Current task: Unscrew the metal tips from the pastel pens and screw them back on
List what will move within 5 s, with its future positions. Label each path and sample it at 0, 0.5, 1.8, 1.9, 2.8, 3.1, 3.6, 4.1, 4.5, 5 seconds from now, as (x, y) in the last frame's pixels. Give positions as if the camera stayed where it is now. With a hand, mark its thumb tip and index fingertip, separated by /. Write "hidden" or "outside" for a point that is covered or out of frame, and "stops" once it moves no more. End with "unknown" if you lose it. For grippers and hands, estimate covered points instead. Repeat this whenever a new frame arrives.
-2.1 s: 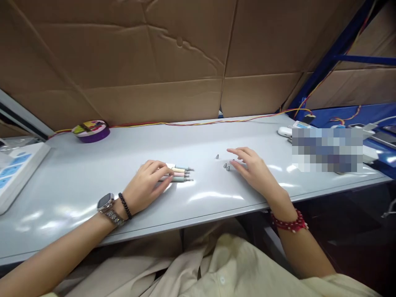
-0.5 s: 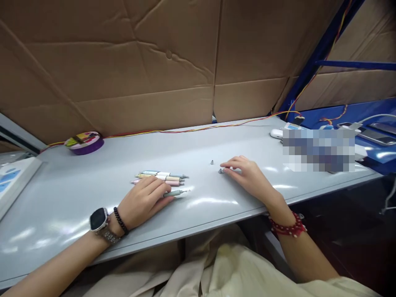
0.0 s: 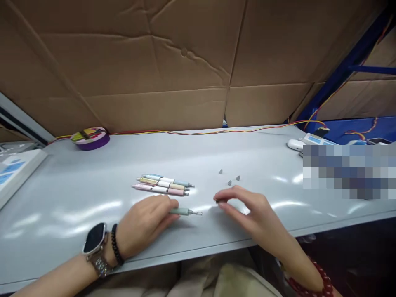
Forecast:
green pastel pen: (173, 211) (172, 202) (179, 213) (179, 213) (182, 216) (183, 224) (184, 216) (183, 218) (183, 219) (185, 210)
metal pen tip: (217, 200) (211, 199) (205, 213) (205, 211) (202, 207) (201, 214) (204, 212) (205, 216) (205, 216) (187, 207)
left hand: (175, 215)/(176, 211) (178, 205)/(181, 205) (187, 214)/(189, 216) (187, 214)/(189, 217) (186, 218)/(186, 222) (181, 227)/(183, 230) (186, 219)/(188, 223) (188, 218)/(188, 223) (188, 219)/(188, 224) (181, 221)/(181, 210)
right hand: (223, 204)/(217, 202) (217, 203)/(211, 201) (204, 214)/(206, 219) (203, 212)/(213, 225) (206, 210)/(200, 207) (202, 212)/(212, 225) (199, 219)/(206, 219) (206, 216)/(211, 224) (200, 221)/(205, 221) (218, 202)/(224, 222)

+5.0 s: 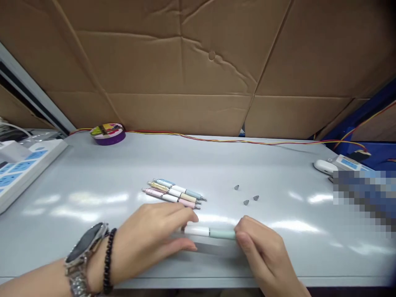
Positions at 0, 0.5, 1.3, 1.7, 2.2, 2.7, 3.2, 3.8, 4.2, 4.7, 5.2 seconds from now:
green pastel pen: (199, 232) (160, 186) (135, 196) (122, 150) (176, 173) (189, 186) stops
pink pastel pen: (171, 198) (171, 198) (171, 198) (171, 198) (171, 198) (177, 201) (196, 238) stops
metal pen tip: (204, 232) (178, 218) (158, 221) (157, 171) (199, 187) (211, 195) stops
metal pen tip: (246, 202) (246, 202) (246, 202) (246, 202) (246, 202) (246, 202) (240, 228) (228, 234) (225, 234) (225, 236) (222, 235)
left hand: (194, 244)/(194, 230) (155, 162)/(158, 174) (107, 153)/(106, 179) (87, 128)/(112, 133) (167, 163)/(170, 165) (182, 206)/(178, 202) (202, 240)/(197, 239) (202, 239)/(203, 247) (202, 236)/(202, 243) stops
right hand: (239, 231)/(244, 255) (229, 245)/(218, 248) (219, 249)/(224, 271) (218, 252)/(222, 274) (223, 252)/(226, 277) (250, 209)/(247, 192) (239, 231)/(237, 226) (231, 241)/(224, 236) (235, 238)/(223, 236) (229, 239)/(223, 239) (230, 238)/(220, 238)

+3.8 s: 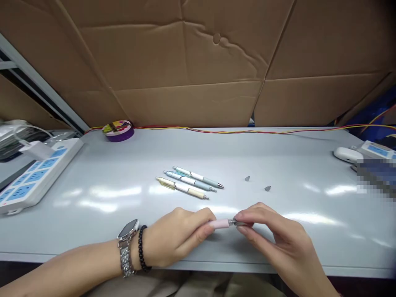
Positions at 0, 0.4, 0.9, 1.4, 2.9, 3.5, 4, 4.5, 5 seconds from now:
pink pastel pen: (205, 224) (206, 225) (206, 228) (206, 226) (208, 232) (208, 232) (207, 233) (208, 235) (208, 232)
metal pen tip: (239, 223) (236, 222) (236, 225) (233, 224) (237, 233) (235, 234) (237, 235) (237, 237) (234, 231)
left hand: (213, 227)/(215, 234) (213, 224)/(213, 230) (214, 227)/(214, 233) (214, 225)/(213, 231) (217, 235)/(214, 237) (215, 231)/(212, 239) (214, 230)/(209, 240) (216, 232)/(210, 242) (214, 228)/(210, 238)
right hand: (242, 229)/(235, 225) (246, 227)/(234, 224) (240, 228)/(234, 227) (241, 227)/(231, 226) (233, 248)/(234, 236) (229, 238)/(247, 245) (230, 247)/(239, 245) (232, 246)/(236, 243) (232, 236)/(239, 241)

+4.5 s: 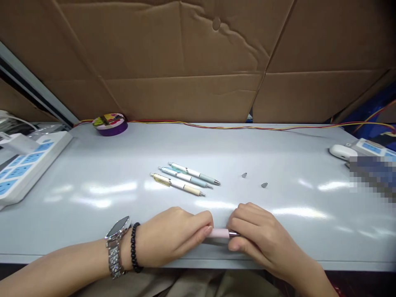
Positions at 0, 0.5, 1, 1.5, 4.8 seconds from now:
pink pastel pen: (204, 233) (204, 229) (203, 228) (194, 236) (204, 163)
metal pen tip: (233, 234) (230, 229) (231, 227) (228, 230) (221, 177)
left hand: (212, 229)/(205, 239) (210, 226)/(206, 236) (209, 224)/(205, 237) (212, 221)/(206, 251) (190, 193)/(200, 186)
right hand: (228, 245)/(232, 240) (228, 234)/(235, 239) (228, 230)/(239, 241) (228, 229)/(235, 246) (259, 202)/(253, 207)

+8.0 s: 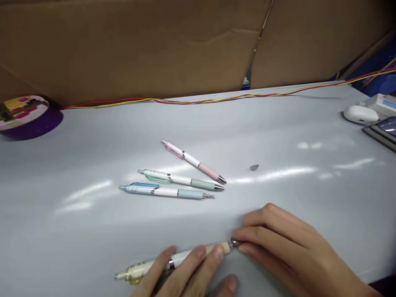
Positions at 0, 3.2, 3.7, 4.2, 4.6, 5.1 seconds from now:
yellow pastel pen: hidden hidden hidden (186, 232) (185, 148) (195, 150)
metal pen tip: (236, 243) (240, 274) (242, 280) (250, 236) (217, 165) (215, 171)
right hand: (244, 245)/(234, 242) (242, 274)/(248, 278) (240, 278)/(256, 279) outside/(265, 257) (267, 201)/(261, 165) (262, 202)/(248, 173)

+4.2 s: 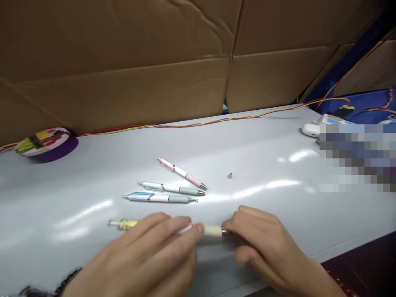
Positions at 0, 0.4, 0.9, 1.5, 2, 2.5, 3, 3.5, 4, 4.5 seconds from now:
yellow pastel pen: (173, 228) (176, 164) (184, 165) stops
blue pastel pen: (160, 198) (160, 198) (160, 198) (158, 214) (162, 231) (174, 242) (178, 249) (180, 250) (181, 252) (181, 254)
metal pen tip: (225, 231) (201, 177) (200, 181) stops
metal pen tip: (230, 176) (230, 176) (227, 178) (228, 206) (238, 234) (228, 237) (218, 240) (222, 241) stops
left hand: (173, 238)/(193, 239) (176, 162)/(188, 176) (167, 179)/(176, 184) (160, 217)/(160, 216) (169, 232)/(179, 235) (180, 245)/(179, 260) (183, 252)/(182, 264) (182, 254)/(179, 267) (181, 256)/(181, 266) (183, 256)/(183, 264)
right hand: (235, 254)/(229, 241) (237, 202)/(231, 174) (233, 203)/(223, 181) (236, 211)/(227, 211) (242, 238)/(239, 238) unknown

